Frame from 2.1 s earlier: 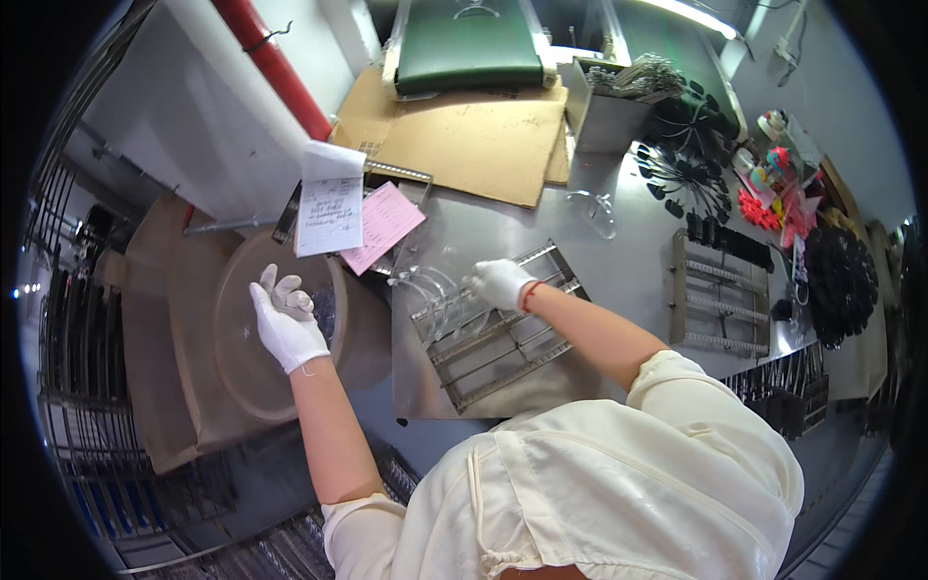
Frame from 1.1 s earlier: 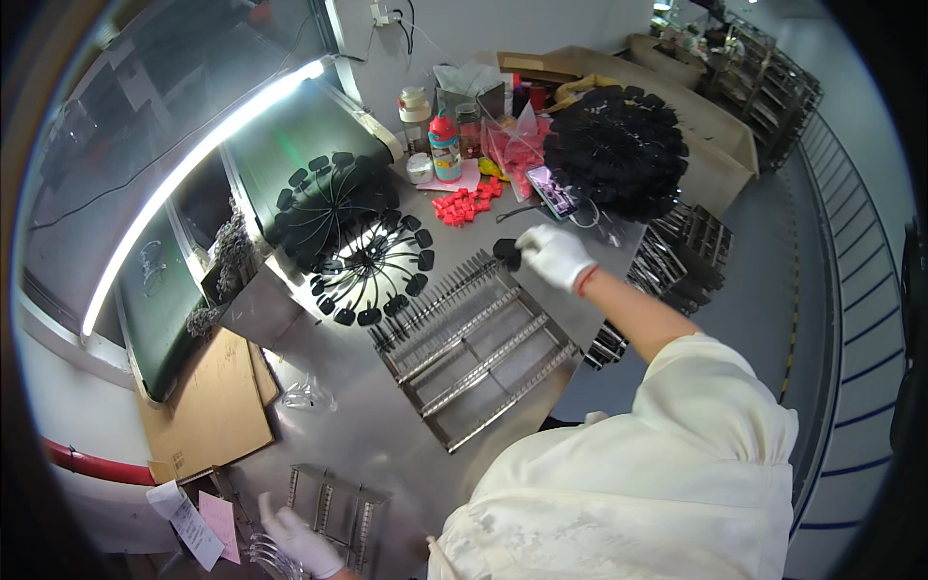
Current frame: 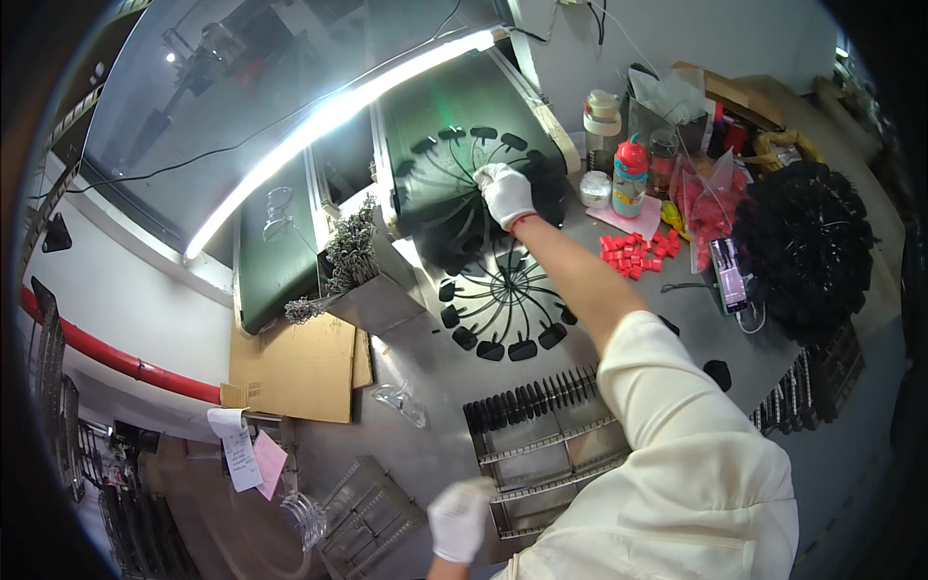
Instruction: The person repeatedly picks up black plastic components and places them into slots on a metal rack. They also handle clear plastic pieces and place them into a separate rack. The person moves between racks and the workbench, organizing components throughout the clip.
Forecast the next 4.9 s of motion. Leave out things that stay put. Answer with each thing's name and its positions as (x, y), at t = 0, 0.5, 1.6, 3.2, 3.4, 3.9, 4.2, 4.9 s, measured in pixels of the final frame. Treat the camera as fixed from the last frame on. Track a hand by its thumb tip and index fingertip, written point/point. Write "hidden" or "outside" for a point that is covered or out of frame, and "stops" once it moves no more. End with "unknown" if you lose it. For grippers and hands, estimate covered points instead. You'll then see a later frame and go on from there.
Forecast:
bunch of black spoked lens wheels: (471, 188) (436, 418) (463, 442) (478, 437) (518, 417) (448, 495) (408, 555) (448, 570)
black spoked lens wheel: (506, 290) (506, 282) (481, 433) (841, 163) (823, 258) stops
left hand: (482, 488)/(491, 487) (438, 428)/(445, 405) (486, 486)/(492, 439) (519, 467)/(483, 396) (537, 460)/(504, 371) (497, 555)/(434, 461) outside/(411, 536) outside
right hand: (475, 179)/(476, 178) (457, 310)/(454, 319) (486, 442)/(477, 459) (843, 208)/(844, 189) (668, 410)/(671, 369) (497, 516)/(478, 492) (507, 469)/(466, 457) (561, 487)/(520, 491)

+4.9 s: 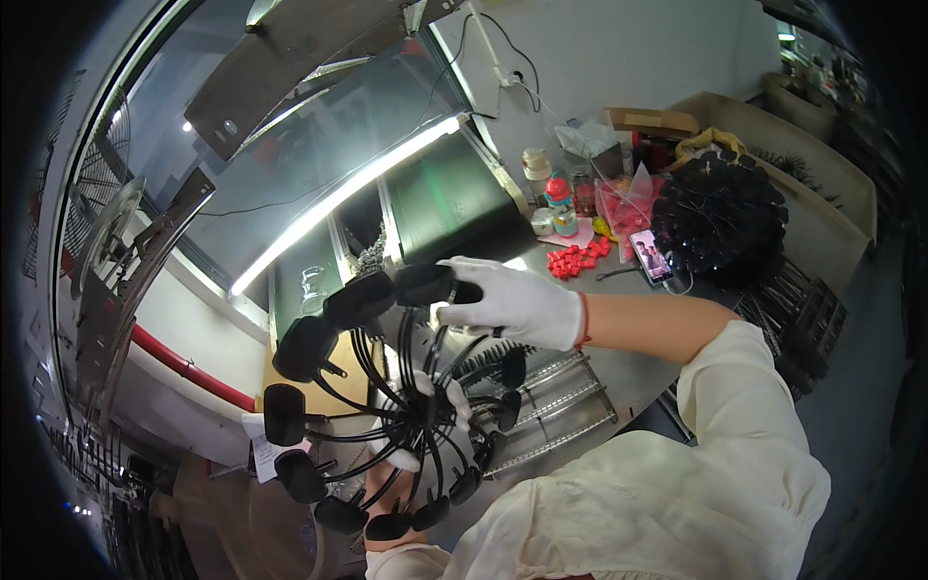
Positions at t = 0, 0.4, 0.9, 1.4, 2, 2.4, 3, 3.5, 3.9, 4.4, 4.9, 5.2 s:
bunch of black spoked lens wheels: (416, 416) (413, 453) (404, 438) (409, 442) (468, 459) (407, 447) (383, 429) (443, 428) (454, 431) (415, 422) (424, 374) (388, 388)
left hand: (417, 472)/(429, 390) (461, 456)/(452, 401) (414, 476)/(415, 425) (423, 480)/(421, 420) (467, 483)/(462, 418) (403, 438)/(428, 425) (397, 444)/(382, 404) (459, 449)/(467, 407) (477, 467)/(498, 409) (447, 440)/(452, 401) (441, 383)/(406, 337) (383, 395)/(394, 372)
right hand: (473, 329)/(443, 312) (573, 339)/(564, 338) (594, 321)/(582, 317) (515, 319)/(489, 298) (545, 387)/(532, 394) (426, 358)/(395, 343) (635, 333)/(627, 327) (609, 325)/(600, 307) (465, 358)/(451, 334) (489, 350)/(458, 352) (552, 335)/(554, 331) (618, 306)/(617, 294)

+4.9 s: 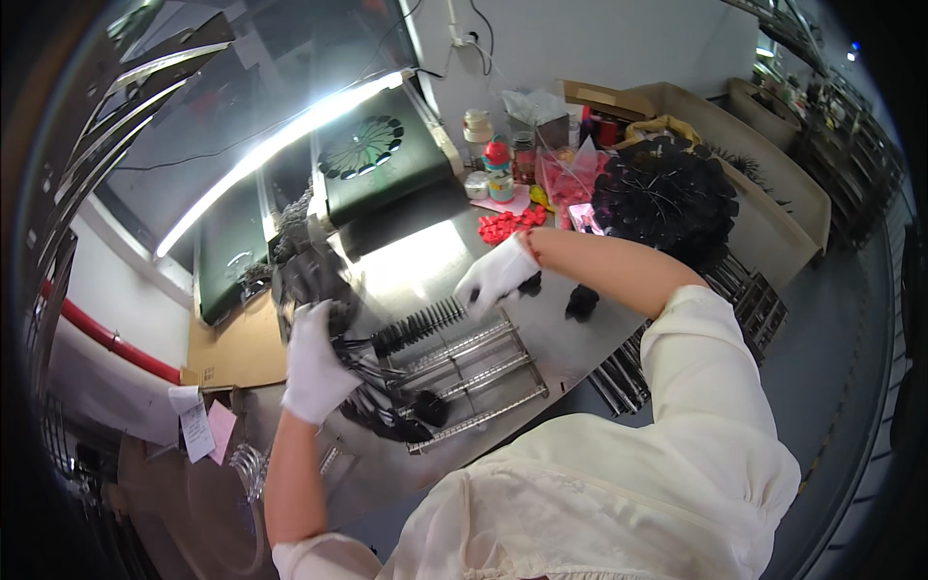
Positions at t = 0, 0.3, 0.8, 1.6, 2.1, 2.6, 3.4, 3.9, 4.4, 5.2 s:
bunch of black spoked lens wheels: (345, 341) (307, 356) (334, 356) (338, 348) (379, 364) (384, 351) (451, 326) (450, 328) (442, 321) hidden
stack of black lenses: hidden hidden hidden hidden hidden hidden hidden (471, 408) (489, 410) (501, 405)
left hand: (364, 352)/(327, 300) (301, 365)/(314, 339) (335, 381)/(325, 309) (335, 335)/(347, 309) (368, 331)/(368, 308) (409, 347)/(369, 302) (459, 338)/(427, 258) (448, 343)/(473, 278) (446, 326)/(449, 264) (492, 418)/(500, 422)
right hand: (484, 304)/(486, 299) (555, 278)/(555, 265) (383, 336)/(368, 296) (412, 356)/(402, 345) (411, 366)/(404, 350) (418, 376)/(403, 370) (448, 383)/(437, 388) (452, 404)/(438, 401) (491, 419)/(472, 387) (498, 405)/(493, 391)

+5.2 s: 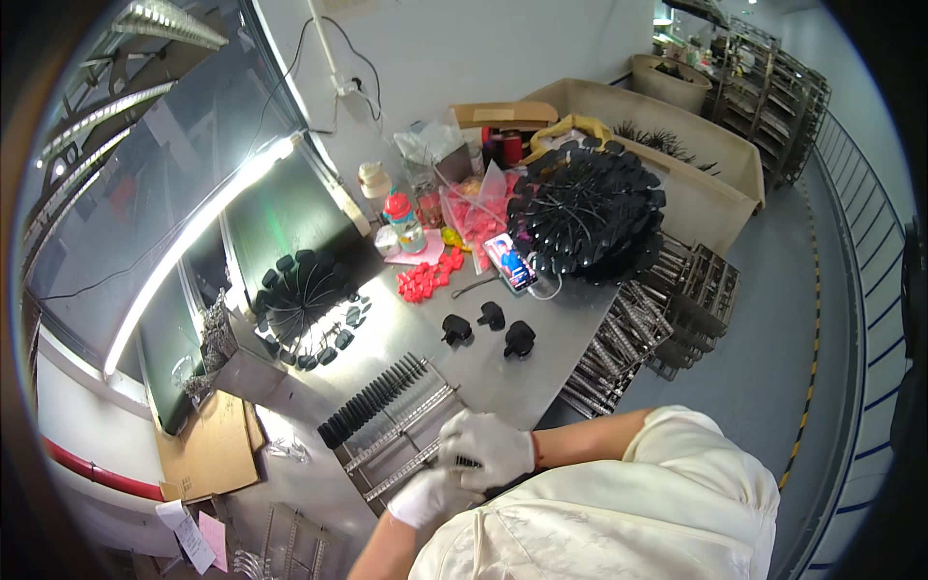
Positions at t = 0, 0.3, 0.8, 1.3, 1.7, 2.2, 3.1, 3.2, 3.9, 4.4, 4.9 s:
stack of black lenses: (468, 463) (430, 500) (414, 498) (350, 453) (350, 463) (345, 468) (375, 445) stops
small stack of black lenses: hidden hidden hidden (377, 517) (386, 514) (387, 511) (370, 526) (367, 522) (409, 402) (413, 417) (443, 391)
left hand: (462, 478)/(471, 479) (457, 503)/(474, 500) (440, 506)/(447, 495) (382, 501)/(384, 487) (389, 500)/(389, 487) (395, 499)/(389, 487) (370, 511)/(378, 499) (368, 505)/(376, 494) (440, 466)/(447, 455) (417, 477)/(423, 467) (390, 500)/(394, 489)
right hand: (461, 471)/(452, 458) (433, 517)/(417, 508) (429, 512)/(396, 486) (371, 463)/(348, 440) (373, 467)/(350, 461) (365, 475)/(347, 472) (430, 431)/(390, 414) (432, 436)/(389, 417) (421, 420)/(398, 395) (427, 430)/(405, 427) (460, 404)/(436, 392)

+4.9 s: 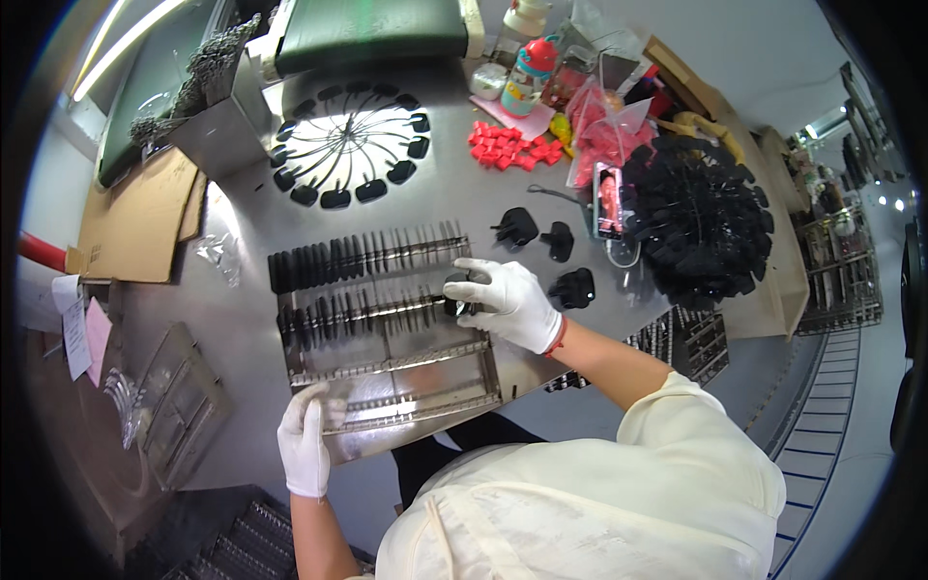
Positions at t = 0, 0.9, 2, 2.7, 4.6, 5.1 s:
slotted metal rack with black lenses: (386, 333) (386, 333) (378, 332) (384, 331) (428, 359) (416, 347)
stack of black lenses: (336, 316) (336, 316) (336, 316) (336, 316) (372, 304) (370, 294)
small stack of black lenses: (457, 294) (436, 299) (434, 285) (434, 285) (487, 282) (491, 274)
thin metal rod: hidden hidden (173, 84) hidden (275, 325) (280, 298)
left hand: (316, 401)/(326, 385) (314, 370)/(326, 356) (179, 100)/(172, 103) (142, 324)/(153, 318) (219, 306)/(236, 309) (244, 284)/(256, 293)
right hand: (464, 319)/(448, 290) (441, 324)/(425, 308) (422, 421)/(440, 402) (419, 425)/(451, 414) (488, 432)/(529, 419) (464, 420)/(508, 412)

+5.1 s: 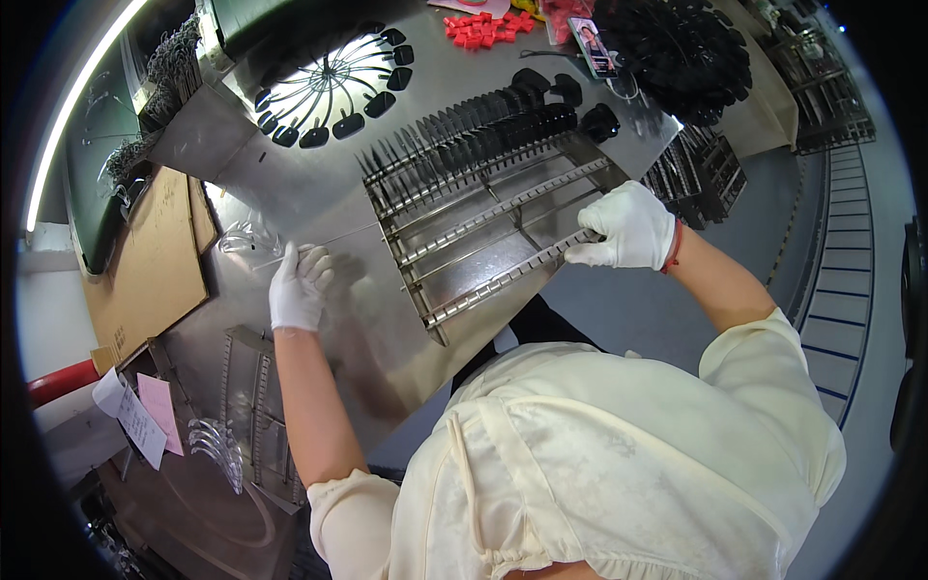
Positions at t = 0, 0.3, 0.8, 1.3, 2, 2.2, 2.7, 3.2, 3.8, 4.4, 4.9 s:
slotted metal rack with black lenses: (493, 217) (483, 220) (474, 217) (431, 203) (436, 207) (439, 201) stops
stack of black lenses: (442, 174) (438, 171) (429, 168) (392, 179) (384, 200) (392, 192) stops
small stack of black lenses: (536, 128) (535, 130) (524, 130) (478, 132) (474, 148) (481, 139) stops
thin metal rod: (334, 241) (362, 231) hidden hidden hidden hidden hidden hidden hidden hidden hidden
stack of black lenses: (531, 84) (531, 84) (531, 84) (531, 84) (511, 99) (502, 99) (492, 284) (460, 301) (455, 263) (389, 275) (427, 243)
small stack of black lenses: hidden hidden hidden hidden hidden hidden hidden hidden (434, 314) (374, 347) (376, 368)
left hand: (291, 246)/(308, 247) (328, 227)/(355, 239) (348, 225)/(362, 237) (322, 243)/(324, 240) (338, 258)/(333, 255) (317, 278)/(313, 267) (509, 301)/(492, 253) (486, 302)/(503, 303) (455, 304)/(463, 283) (368, 328)/(375, 310) (370, 349)/(375, 331)
right hand: (572, 259)/(604, 239) (560, 262)/(594, 245) (546, 273)/(580, 249) (491, 241)/(505, 224) (518, 102)/(502, 85) (506, 102)/(496, 90) (505, 320)/(464, 273) (462, 324)/(423, 305) (476, 284)/(423, 245) (399, 285)/(370, 275) (452, 258)/(421, 241)

